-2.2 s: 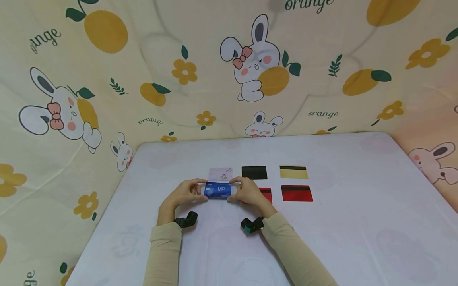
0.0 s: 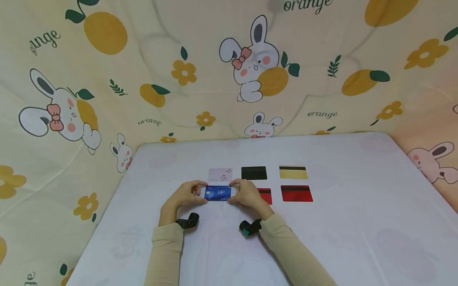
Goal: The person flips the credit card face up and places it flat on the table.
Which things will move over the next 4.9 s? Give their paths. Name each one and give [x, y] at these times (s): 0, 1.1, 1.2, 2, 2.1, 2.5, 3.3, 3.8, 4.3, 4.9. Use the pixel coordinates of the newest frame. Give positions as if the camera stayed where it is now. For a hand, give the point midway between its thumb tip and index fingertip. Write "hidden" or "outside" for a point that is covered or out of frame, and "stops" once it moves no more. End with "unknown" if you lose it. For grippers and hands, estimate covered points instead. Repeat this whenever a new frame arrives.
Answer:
left hand: [212, 193] [223, 184] [226, 183] [245, 178] [245, 178] [247, 176] stops
right hand: [232, 193] [240, 186] [242, 185] [260, 177] [262, 176] [266, 173] stops

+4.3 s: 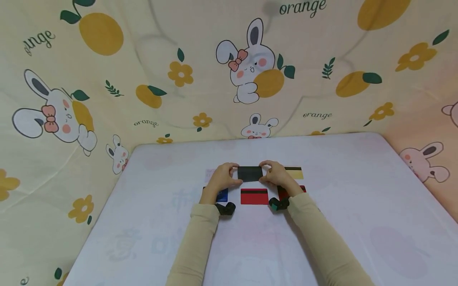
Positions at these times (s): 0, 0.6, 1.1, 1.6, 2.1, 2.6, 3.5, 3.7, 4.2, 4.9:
left hand: [245, 173] [245, 173] [243, 172] [243, 172] [244, 173] [245, 172] [251, 169] [252, 170] stops

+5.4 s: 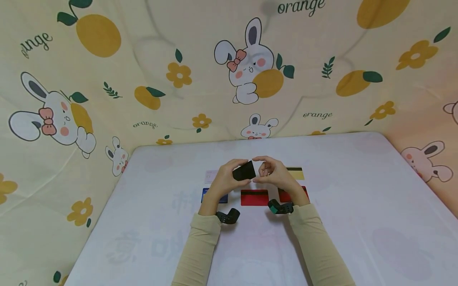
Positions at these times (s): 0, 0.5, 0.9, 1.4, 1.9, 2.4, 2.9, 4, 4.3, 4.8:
left hand: [254, 171] [253, 169] [253, 168] [254, 165] [255, 165] [254, 164] [253, 163] [250, 162] stops

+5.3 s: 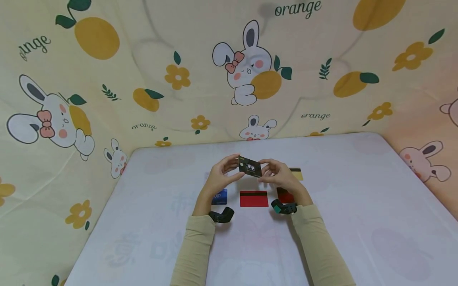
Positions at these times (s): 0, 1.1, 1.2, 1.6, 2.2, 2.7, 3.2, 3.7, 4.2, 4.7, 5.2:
left hand: [246, 164] [245, 167] [245, 167] [245, 169] [244, 172] [244, 174] stops

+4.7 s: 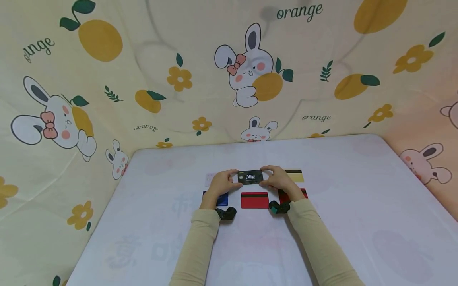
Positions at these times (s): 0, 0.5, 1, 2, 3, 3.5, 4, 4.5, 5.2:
left hand: [245, 178] [245, 178] [245, 178] [245, 178] [248, 193] [248, 200] stops
right hand: [264, 177] [264, 176] [264, 176] [264, 178] [265, 193] [269, 197] stops

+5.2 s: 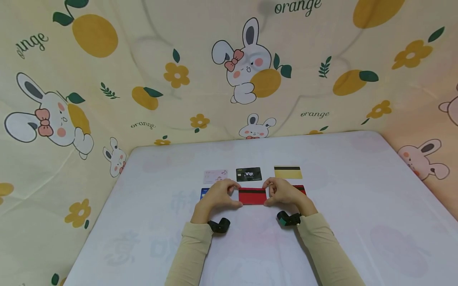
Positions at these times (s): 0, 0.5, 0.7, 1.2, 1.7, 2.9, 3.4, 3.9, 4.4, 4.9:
red card with black stripe: [253, 196] [251, 193] [250, 192] [250, 189] [250, 186] [249, 184] [246, 185] stops
left hand: [246, 197] [244, 194] [243, 193] [243, 192] [243, 191] [247, 183] [253, 185] stops
right hand: [267, 196] [266, 194] [266, 192] [265, 188] [264, 185] [262, 184] [259, 185] stops

